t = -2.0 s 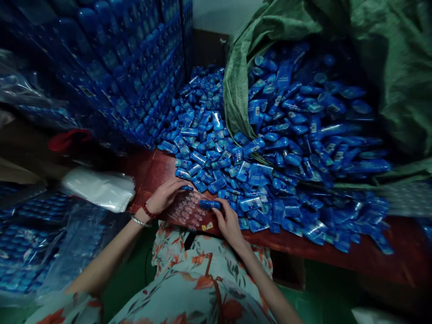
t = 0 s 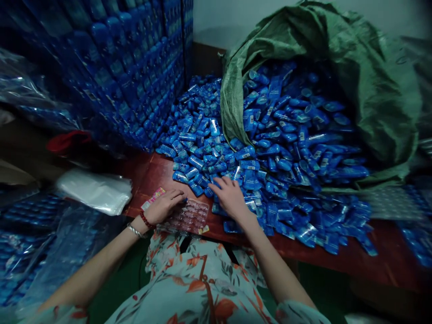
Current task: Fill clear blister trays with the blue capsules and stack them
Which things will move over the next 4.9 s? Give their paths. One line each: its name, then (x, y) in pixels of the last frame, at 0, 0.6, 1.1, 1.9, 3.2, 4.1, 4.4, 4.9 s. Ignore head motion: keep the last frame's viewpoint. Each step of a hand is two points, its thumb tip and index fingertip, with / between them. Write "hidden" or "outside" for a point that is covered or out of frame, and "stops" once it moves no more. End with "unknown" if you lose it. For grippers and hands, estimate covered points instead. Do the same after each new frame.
blue capsule: (183, 200) (185, 199) (190, 194) (185, 190) stops
blue capsule: hidden hidden hidden (180, 181) (184, 196) stops
blue capsule: hidden hidden hidden (229, 187) (195, 197) stops
blue capsule: hidden hidden hidden hidden (172, 176) (158, 198) (174, 209) (181, 208)
blue capsule: hidden hidden hidden hidden (222, 210) (200, 213) (192, 208) (192, 208)
left hand: (177, 200)/(188, 199) (176, 201)/(188, 199) (188, 199)/(195, 191) (173, 182)/(179, 177) (167, 189)/(171, 182) (157, 201)/(154, 193) (169, 216)/(174, 205) (180, 217)/(191, 208)
right hand: (220, 191)/(208, 183) (201, 204)/(195, 194) (202, 200)/(194, 192) (228, 194)/(227, 183) (229, 216)/(228, 210) (206, 221)/(200, 213) (199, 217)/(192, 211) (195, 214)/(188, 209)

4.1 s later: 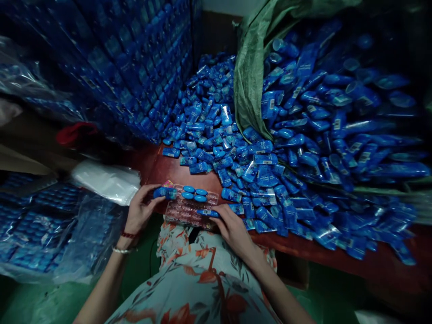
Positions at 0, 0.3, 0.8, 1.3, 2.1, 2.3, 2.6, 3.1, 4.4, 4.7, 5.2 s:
blue capsule: (165, 193) (181, 205) (188, 204) (189, 197) stops
blue capsule: (208, 213) (199, 206) (199, 206) (202, 199) stops
blue capsule: hidden hidden hidden hidden (169, 207) (184, 209) (191, 210) (192, 204) (190, 201) stops
blue capsule: hidden hidden hidden (231, 210) (208, 216) (204, 212) (203, 209) (205, 205) (204, 202) stops
blue capsule: hidden hidden hidden hidden hidden hidden hidden hidden (205, 218) (202, 214) (202, 208)
left hand: (164, 195)/(161, 186) (177, 211)/(181, 200) (188, 212)/(199, 203) (187, 178)/(191, 172) (165, 209)/(164, 200) (178, 216)/(184, 208) (186, 216)/(195, 210) (187, 212)/(197, 206) (182, 221)/(189, 210) (182, 220)/(193, 210) (183, 212)/(191, 205)
right hand: (214, 217)/(208, 209) (207, 213)/(200, 205) (203, 209)/(196, 203) (242, 211)/(234, 204) (218, 222)/(210, 210) (210, 218)/(203, 209) (204, 212)/(199, 206) (207, 212)/(200, 202) (211, 220)/(204, 214) (209, 214)/(204, 212) (226, 221)/(217, 212)

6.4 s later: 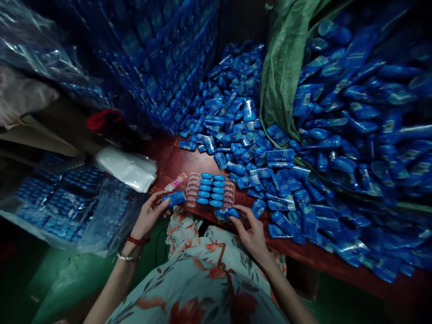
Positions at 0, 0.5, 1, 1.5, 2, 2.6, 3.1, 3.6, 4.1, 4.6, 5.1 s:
blue capsule: (207, 176) (207, 176) (207, 176) (208, 173) (211, 173) (212, 172) (212, 170) stops
blue capsule: (206, 182) (206, 182) (206, 182) (208, 179) (209, 179) (210, 177) (210, 176) stops
blue capsule: (205, 188) (205, 188) (205, 188) (207, 186) (206, 184) (208, 183) (208, 180) stops
blue capsule: (204, 194) (204, 194) (204, 194) (205, 191) (204, 189) (205, 188) (205, 186) (204, 183) stops
blue capsule: (203, 201) (203, 201) (203, 201) (203, 197) (201, 194) (202, 194) (203, 193) (200, 188) stops
blue capsule: (216, 203) (216, 203) (216, 203) (215, 200) (213, 200) (214, 198) (214, 198) (211, 195) stops
blue capsule: (175, 199) (190, 208) (201, 214) (204, 206) (201, 204) (202, 203) (200, 203) (196, 197) stops
blue capsule: (226, 213) (221, 215) (217, 213) (214, 208) (210, 205) (211, 204) (211, 204) (208, 201) stops
blue capsule: hidden hidden hidden hidden hidden hidden (187, 144) (187, 144) (187, 158) (177, 166) (178, 167)
blue capsule: hidden hidden hidden hidden hidden hidden hidden (236, 189) (252, 194) (242, 192) (238, 192)
left hand: (171, 201)/(170, 193) (187, 221)/(190, 207) (194, 219)/(202, 210) (195, 213)/(201, 204) (190, 209)/(201, 200) (194, 206)/(206, 203) (198, 205)/(201, 201) (193, 176)/(190, 178) (191, 159)/(187, 156) (177, 171)/(178, 158) (174, 166)/(177, 163)
right hand: (232, 217)/(233, 207) (229, 223)/(223, 212) (222, 218)/(214, 211) (218, 214)/(208, 204) (221, 214)/(212, 204) (222, 211)/(210, 201) (246, 202)/(234, 191) (246, 193)/(238, 185) (251, 193)/(254, 190) (247, 188)/(246, 179) (243, 198)/(244, 192)

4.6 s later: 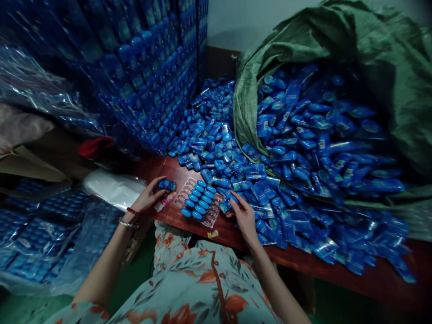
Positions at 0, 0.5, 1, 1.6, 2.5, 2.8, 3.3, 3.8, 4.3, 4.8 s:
blue capsule: (201, 184) (201, 184) (201, 183) (195, 190) stops
blue capsule: (199, 188) (199, 188) (198, 188) (194, 196) stops
blue capsule: (193, 198) (193, 198) (193, 198) (193, 207) stops
blue capsule: (190, 203) (190, 203) (188, 204) (191, 214) stops
blue capsule: (186, 212) (186, 212) (184, 212) (191, 224) stops
blue capsule: (197, 215) (197, 215) (196, 216) (203, 223) stops
blue capsule: (167, 184) (169, 185) (191, 180) (184, 187) stops
blue capsule: (227, 204) (224, 205) (221, 194) (218, 192) stops
blue capsule: hidden hidden hidden hidden hidden hidden hidden (196, 163) (175, 188) (167, 193)
blue capsule: hidden hidden hidden hidden hidden hidden hidden (221, 169) (228, 203) (219, 197)
left hand: (167, 189)/(168, 177) (165, 184)/(167, 182) (187, 186)/(193, 183) (181, 191)/(186, 190) (179, 194)/(190, 183) (179, 194)/(191, 186) (184, 193)/(190, 180) (198, 165)/(198, 157) (173, 190)/(173, 182) (167, 195)/(166, 189)
right hand: (231, 200)/(231, 192) (229, 210)/(229, 204) (227, 202)/(218, 192) (225, 196)/(214, 190) (207, 212)/(204, 200) (194, 225)/(189, 219) (195, 222)/(195, 212) (221, 174)/(218, 170) (230, 206)/(228, 198) (223, 201)/(218, 200)

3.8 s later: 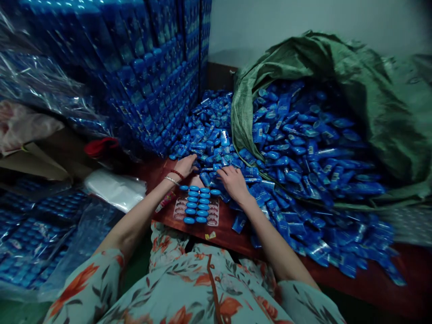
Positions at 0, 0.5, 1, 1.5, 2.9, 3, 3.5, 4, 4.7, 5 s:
blue capsule: (196, 166) (175, 188) (168, 192) (183, 195) stops
blue capsule: (219, 171) (226, 203) (217, 198) (215, 198) (214, 194) stops
blue capsule: hidden hidden hidden hidden (179, 167) (174, 170) (170, 202) (179, 203) (180, 203) (177, 200)
blue capsule: hidden hidden hidden hidden (227, 203) (222, 204) (216, 204) (215, 201) (213, 198) (213, 198)
left hand: (198, 167)/(198, 160) (173, 191)/(173, 183) (168, 194)/(167, 188) (178, 198)/(186, 194) (181, 170)/(183, 168) (172, 175)/(173, 173) (166, 206)/(166, 203) (176, 207)/(178, 201) (176, 205)/(182, 202) (172, 204)/(175, 198)
right hand: (220, 176)/(217, 172) (228, 206)/(226, 199) (222, 202)/(217, 201) (217, 201)/(213, 200) (232, 206)/(231, 199) (227, 208)/(222, 202) (218, 208)/(212, 206) (217, 203)/(214, 193) (190, 207)/(182, 202) (180, 202)/(179, 203)

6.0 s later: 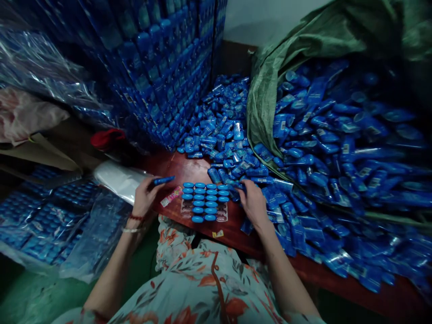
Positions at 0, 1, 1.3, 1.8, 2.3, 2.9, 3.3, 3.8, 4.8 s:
blue capsule: (163, 181) (186, 200) stops
blue capsule: (236, 185) (223, 203) stops
blue capsule: hidden hidden hidden (213, 164) (193, 163) (178, 206) (185, 206) stops
blue capsule: hidden hidden hidden (238, 187) (234, 193) (224, 212) (220, 211) stops
left hand: (164, 183)/(162, 180) (183, 206)/(193, 200) (192, 173)/(194, 171) (215, 177)/(212, 166) (194, 164)/(191, 159) (175, 208)/(178, 204) (181, 211)/(189, 211) (215, 236)/(228, 229) (276, 252)/(266, 235)
right hand: (239, 188)/(238, 182) (223, 209)/(216, 203) (236, 193)/(232, 188) (230, 195)/(237, 190) (235, 195)/(237, 191) (231, 217)/(225, 211) (220, 214)/(214, 211) (268, 228)/(260, 225) (281, 239)/(284, 238)

